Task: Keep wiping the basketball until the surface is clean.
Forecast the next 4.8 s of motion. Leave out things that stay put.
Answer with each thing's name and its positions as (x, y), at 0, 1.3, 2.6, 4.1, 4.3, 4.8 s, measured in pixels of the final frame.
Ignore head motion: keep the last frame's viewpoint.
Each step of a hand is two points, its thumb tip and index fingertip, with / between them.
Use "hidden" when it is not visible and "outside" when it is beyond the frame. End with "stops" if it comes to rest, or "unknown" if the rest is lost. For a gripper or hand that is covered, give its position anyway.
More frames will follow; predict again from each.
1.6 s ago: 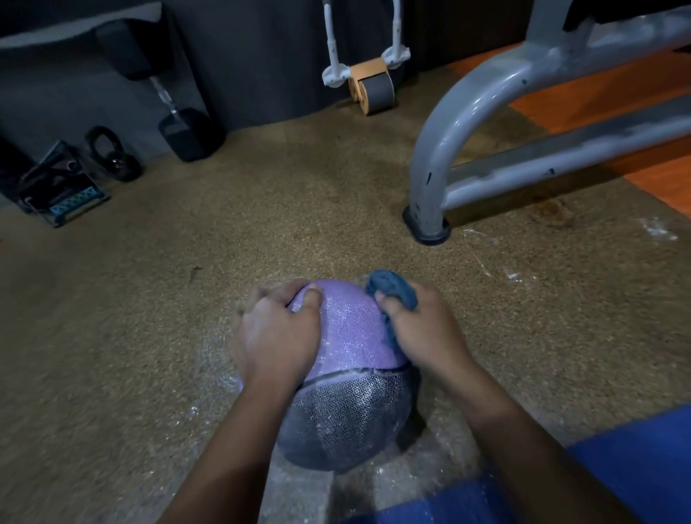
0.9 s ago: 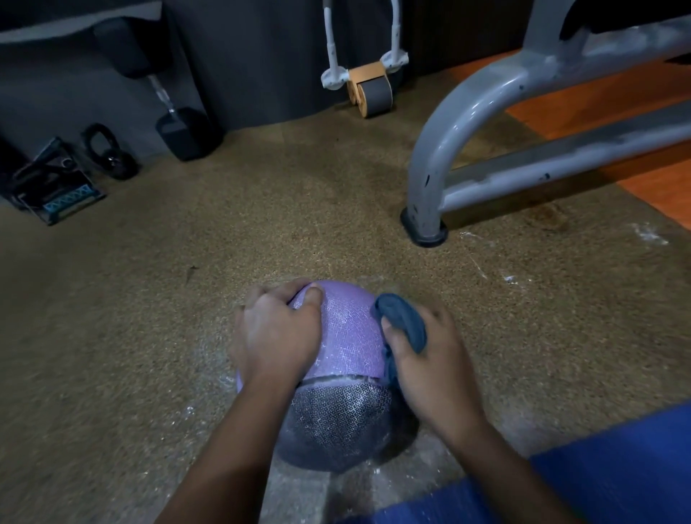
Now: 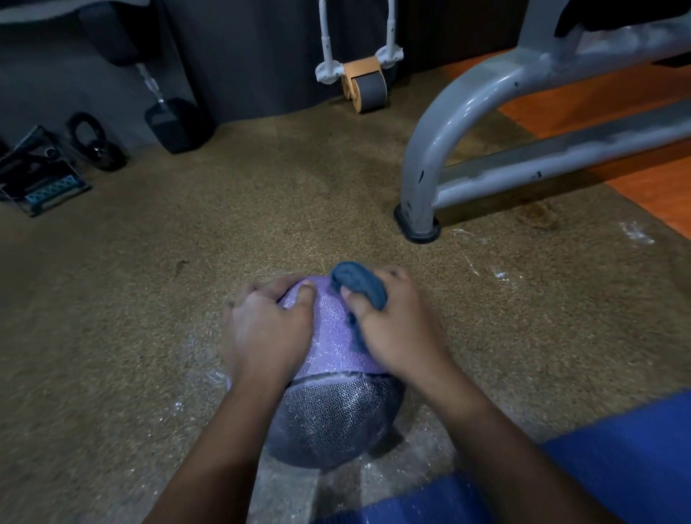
blue towel: (358, 288) (388, 296) (340, 268) (372, 310) (349, 348) (338, 366)
left hand: (303, 279)/(300, 267) (295, 281)/(292, 272) (288, 306)/(279, 291) (294, 273)/(301, 262) (300, 275)/(309, 263) (300, 277)/(311, 265)
right hand: (346, 291)/(348, 283) (369, 295)/(367, 297) (326, 269)/(336, 282) (356, 324)/(358, 290) (338, 378)/(331, 315) (334, 399)/(322, 332)

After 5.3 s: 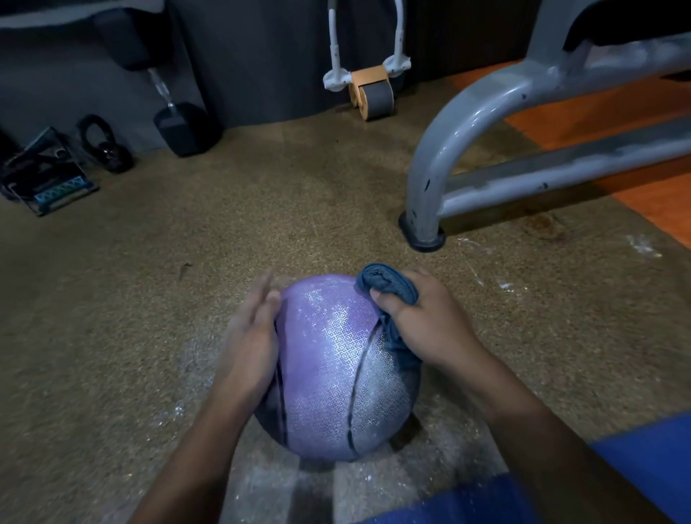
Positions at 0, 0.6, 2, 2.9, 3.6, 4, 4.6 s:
purple and black ball: (335, 368) (335, 368) (349, 368) (361, 370) (367, 368) (369, 371) (369, 373)
blue towel: (389, 290) (356, 299) (396, 310) (392, 280) (424, 291) (393, 277) (388, 281)
left hand: (280, 291)/(288, 270) (291, 302)/(305, 279) (313, 285)/(325, 269) (323, 292)/(342, 276) (329, 286)/(350, 274) (333, 294)/(354, 276) (329, 297)/(346, 279)
right hand: (372, 290)/(373, 284) (345, 316)/(341, 284) (376, 325)/(379, 291) (375, 286)/(375, 271) (407, 290)/(412, 288) (379, 276)/(385, 270) (375, 279)/(380, 269)

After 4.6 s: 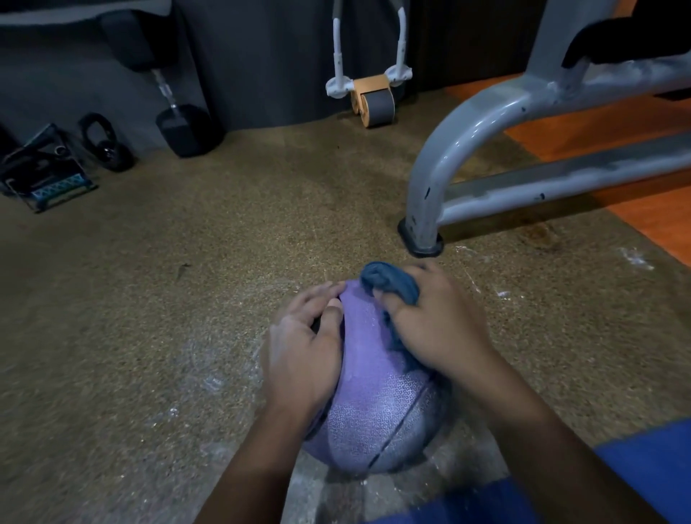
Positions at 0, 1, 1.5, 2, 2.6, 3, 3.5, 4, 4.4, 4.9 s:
purple and black ball: (369, 376) (367, 382) (366, 384) (371, 383) (378, 382) (381, 375) (380, 380) (370, 386) (359, 387) (358, 386)
blue towel: (390, 285) (387, 301) (374, 312) (378, 312) (372, 295) (442, 285) (406, 300) (397, 358) (424, 334) (425, 326)
left hand: (332, 299)/(349, 282) (341, 310)/(341, 283) (331, 304)/(345, 281) (333, 308)/(346, 283) (330, 313)/(332, 288) (355, 318)/(367, 288) (372, 312)/(370, 275) (356, 314)/(364, 288) (335, 322)/(341, 290) (330, 321)/(337, 290)
right hand: (377, 282)/(382, 273) (370, 310)/(368, 287) (359, 323)/(360, 298) (366, 324)/(360, 297) (363, 304)/(362, 287) (428, 280)/(429, 285) (393, 303)/(392, 288) (383, 377)/(385, 322) (404, 342)/(402, 309) (407, 328)/(405, 304)

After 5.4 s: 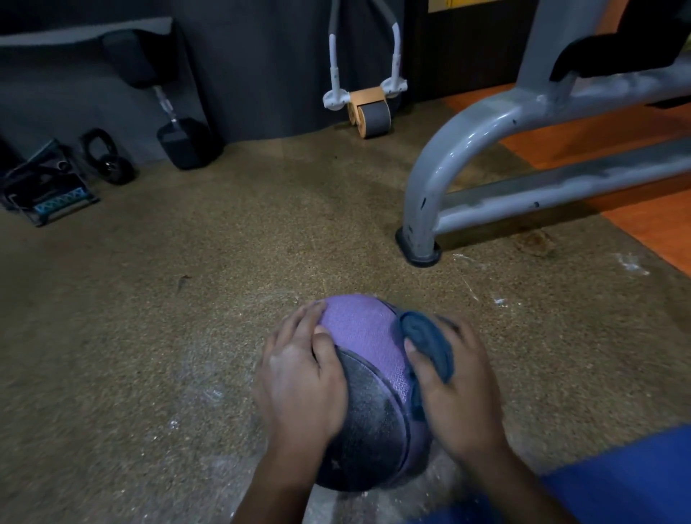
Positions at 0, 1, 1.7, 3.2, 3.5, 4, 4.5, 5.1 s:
purple and black ball: (353, 392) (347, 396) (335, 388) (334, 378) (331, 384) (328, 381) (323, 390) (318, 394)
blue towel: (424, 346) (392, 303) (393, 317) (330, 412) (404, 316) (399, 321) (386, 309) (380, 309)
left hand: (318, 328)/(326, 299) (310, 339)/(318, 307) (312, 313)/(310, 279) (301, 303)/(306, 286) (293, 307)/(303, 289) (280, 310)/(292, 289) (275, 322)/(284, 300) (271, 323)/(280, 305)
right hand: (406, 345)/(407, 317) (379, 302)/(385, 299) (381, 313)/(379, 301) (324, 447)/(322, 366) (388, 309)/(387, 310) (386, 316)/(383, 308) (372, 301)/(374, 308) (366, 303)/(370, 315)

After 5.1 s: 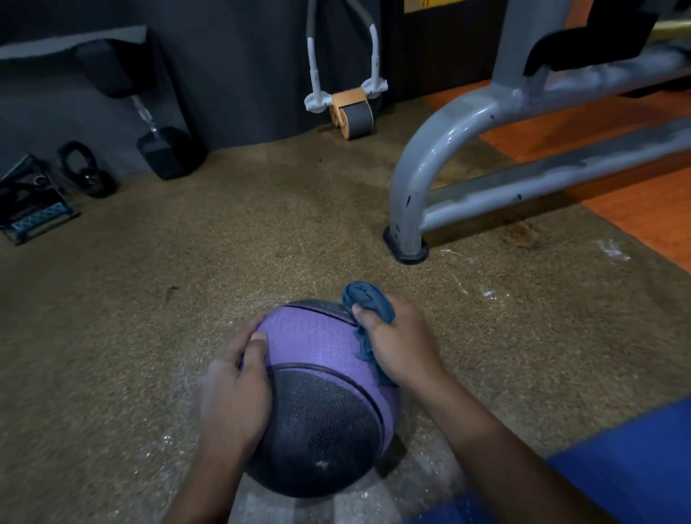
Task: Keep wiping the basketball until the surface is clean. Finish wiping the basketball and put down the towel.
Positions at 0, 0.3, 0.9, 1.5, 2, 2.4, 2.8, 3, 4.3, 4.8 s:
purple and black ball: (310, 398) (309, 403) (307, 411) (303, 420) (301, 424) (301, 419) stops
blue towel: (368, 308) (369, 313) (359, 346) (327, 327) (325, 317) (376, 337) (336, 331) (366, 331) (333, 314) (324, 308)
left hand: (258, 329)/(267, 310) (303, 319)/(272, 298) (302, 332)/(289, 308) (288, 353)/(287, 319) (298, 355)/(295, 320) (284, 323)/(263, 310) (278, 330)/(276, 313) (278, 328)/(282, 312) (277, 324)/(291, 307) (276, 322)/(292, 304)
right hand: (354, 303)/(358, 314) (347, 305)/(352, 313) (342, 356)/(341, 334) (312, 339)/(308, 319) (307, 324)/(311, 315) (360, 330)/(357, 339) (323, 337)/(328, 324) (353, 333)/(352, 339) (313, 321)/(319, 313) (310, 317)/(319, 320)

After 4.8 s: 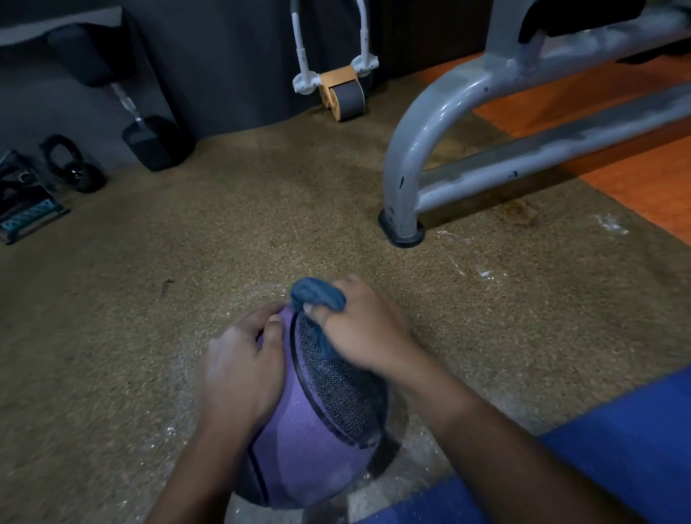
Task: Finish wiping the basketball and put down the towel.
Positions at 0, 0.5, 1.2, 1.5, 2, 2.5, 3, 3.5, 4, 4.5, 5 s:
purple and black ball: (296, 406) (289, 400) (286, 393) (277, 392) (274, 393) (272, 387) (271, 383) (268, 387) stops
blue towel: (317, 297) (299, 332) (376, 337) (302, 331) (291, 329) (327, 318) (344, 313) (350, 315) (353, 319) (318, 316) (325, 354)
left hand: (269, 314)/(284, 295) (256, 305)/(271, 297) (267, 313)/(247, 302) (248, 310)/(231, 301) (251, 311)/(234, 299) (244, 299)/(233, 294) (243, 296)/(234, 294) (230, 306)/(219, 300) (229, 304)/(218, 302) (219, 307)/(211, 303) (222, 303)/(208, 308)
right hand: (303, 306)/(313, 309) (288, 347)/(292, 311) (356, 321)/(355, 342) (289, 345)/(295, 306) (278, 342)/(285, 303) (312, 319)/(316, 314) (331, 315)/(337, 314) (335, 307)/(336, 315) (341, 315)/(340, 314) (303, 316)/(310, 303) (308, 361)/(318, 322)

